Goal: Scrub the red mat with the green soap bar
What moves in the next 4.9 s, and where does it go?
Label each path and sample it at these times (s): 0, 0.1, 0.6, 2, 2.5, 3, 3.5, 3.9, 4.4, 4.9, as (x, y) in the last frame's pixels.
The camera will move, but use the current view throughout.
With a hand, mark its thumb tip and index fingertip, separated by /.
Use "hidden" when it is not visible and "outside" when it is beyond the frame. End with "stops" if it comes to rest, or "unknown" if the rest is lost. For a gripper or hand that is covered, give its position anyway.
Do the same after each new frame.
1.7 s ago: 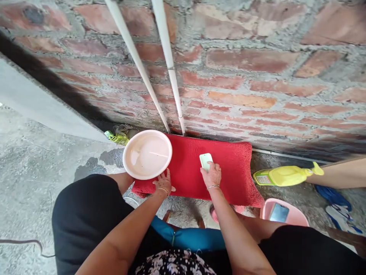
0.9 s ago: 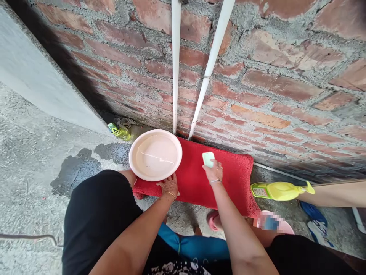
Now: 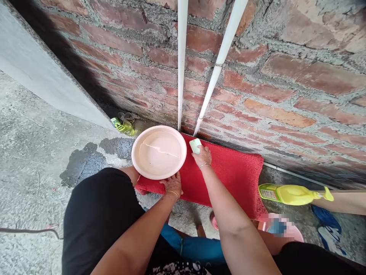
pale green soap bar: (196, 146) (199, 147) (236, 157) (249, 182) (248, 193) (231, 192) (222, 190) (248, 199) (259, 208) (236, 182)
right hand: (194, 153)/(199, 147) (198, 154)/(202, 147) (228, 161)/(237, 159) (241, 186)/(249, 185) (240, 196)/(247, 193) (227, 200)/(233, 194) (220, 199)/(225, 192) (239, 202)/(249, 202) (247, 206)/(258, 208) (222, 183)/(231, 180)

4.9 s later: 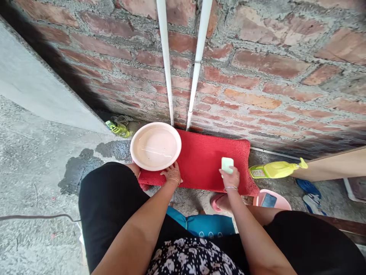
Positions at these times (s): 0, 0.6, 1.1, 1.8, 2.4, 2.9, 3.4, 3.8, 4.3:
pale green soap bar: (228, 165) (208, 151) (229, 157) (233, 158) (189, 141) (250, 155) (186, 139) (215, 139) (185, 146)
right hand: (216, 167)/(224, 164) (205, 157)/(210, 153) (222, 161)/(229, 159) (227, 162)/(234, 160) (188, 148)/(192, 143) (240, 157)/(247, 157) (184, 145)/(187, 141) (210, 144)/(216, 142) (183, 152)/(187, 148)

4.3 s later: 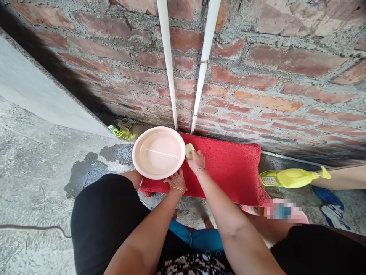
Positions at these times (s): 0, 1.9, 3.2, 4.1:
pale green soap bar: (190, 151) (219, 180) (234, 195) (220, 188)
left hand: (185, 191)/(180, 168) (197, 218)/(200, 204) (183, 188)/(184, 182) (182, 185)/(182, 180)
right hand: (187, 158)/(192, 153) (216, 190)/(222, 183) (236, 207)/(238, 198) (221, 201)/(223, 194)

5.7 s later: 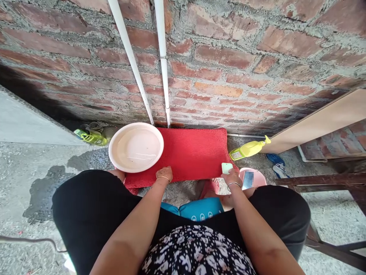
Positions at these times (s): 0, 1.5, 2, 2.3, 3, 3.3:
pale green soap bar: (227, 169) (229, 167) (190, 161) (210, 161) (201, 159) (165, 163)
left hand: (168, 173)/(169, 171) (170, 173)/(171, 171) (167, 174)/(168, 171) (167, 174)/(168, 171) (172, 190)/(175, 185) (174, 203)/(178, 198)
right hand: (221, 174)/(226, 171) (218, 170)/(223, 168) (192, 170)/(194, 163) (205, 167)/(210, 163) (199, 165)/(203, 161) (171, 170)/(170, 163)

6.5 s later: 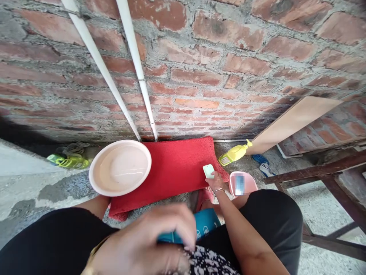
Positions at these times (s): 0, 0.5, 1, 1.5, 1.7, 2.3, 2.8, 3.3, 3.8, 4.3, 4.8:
pale green soap bar: (209, 172) (208, 170) (180, 166) (209, 164) (186, 161) (210, 160) (193, 157) (197, 167) (188, 173) (202, 166) (188, 168)
right hand: (207, 180)/(210, 175) (202, 177)/(207, 173) (179, 174)/(182, 167) (203, 167)/(209, 164) (184, 167)/(188, 161) (204, 165)/(210, 161) (193, 164)/(195, 157) (198, 175)/(199, 167) (193, 181)/(192, 171) (201, 173)/(205, 166) (188, 177)/(189, 166)

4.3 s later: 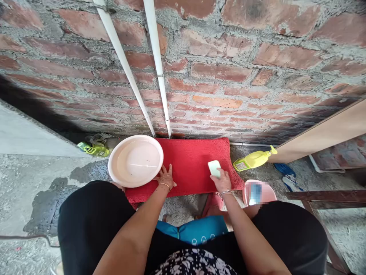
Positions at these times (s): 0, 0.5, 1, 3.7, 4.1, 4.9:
pale green soap bar: (215, 169) (199, 169) (206, 171) (213, 170) (205, 168) (206, 169)
right hand: (213, 176)/(218, 169) (198, 178)/(201, 167) (203, 178)/(210, 169) (208, 176)/(217, 168) (201, 175)/(209, 166) (201, 174)/(209, 168)

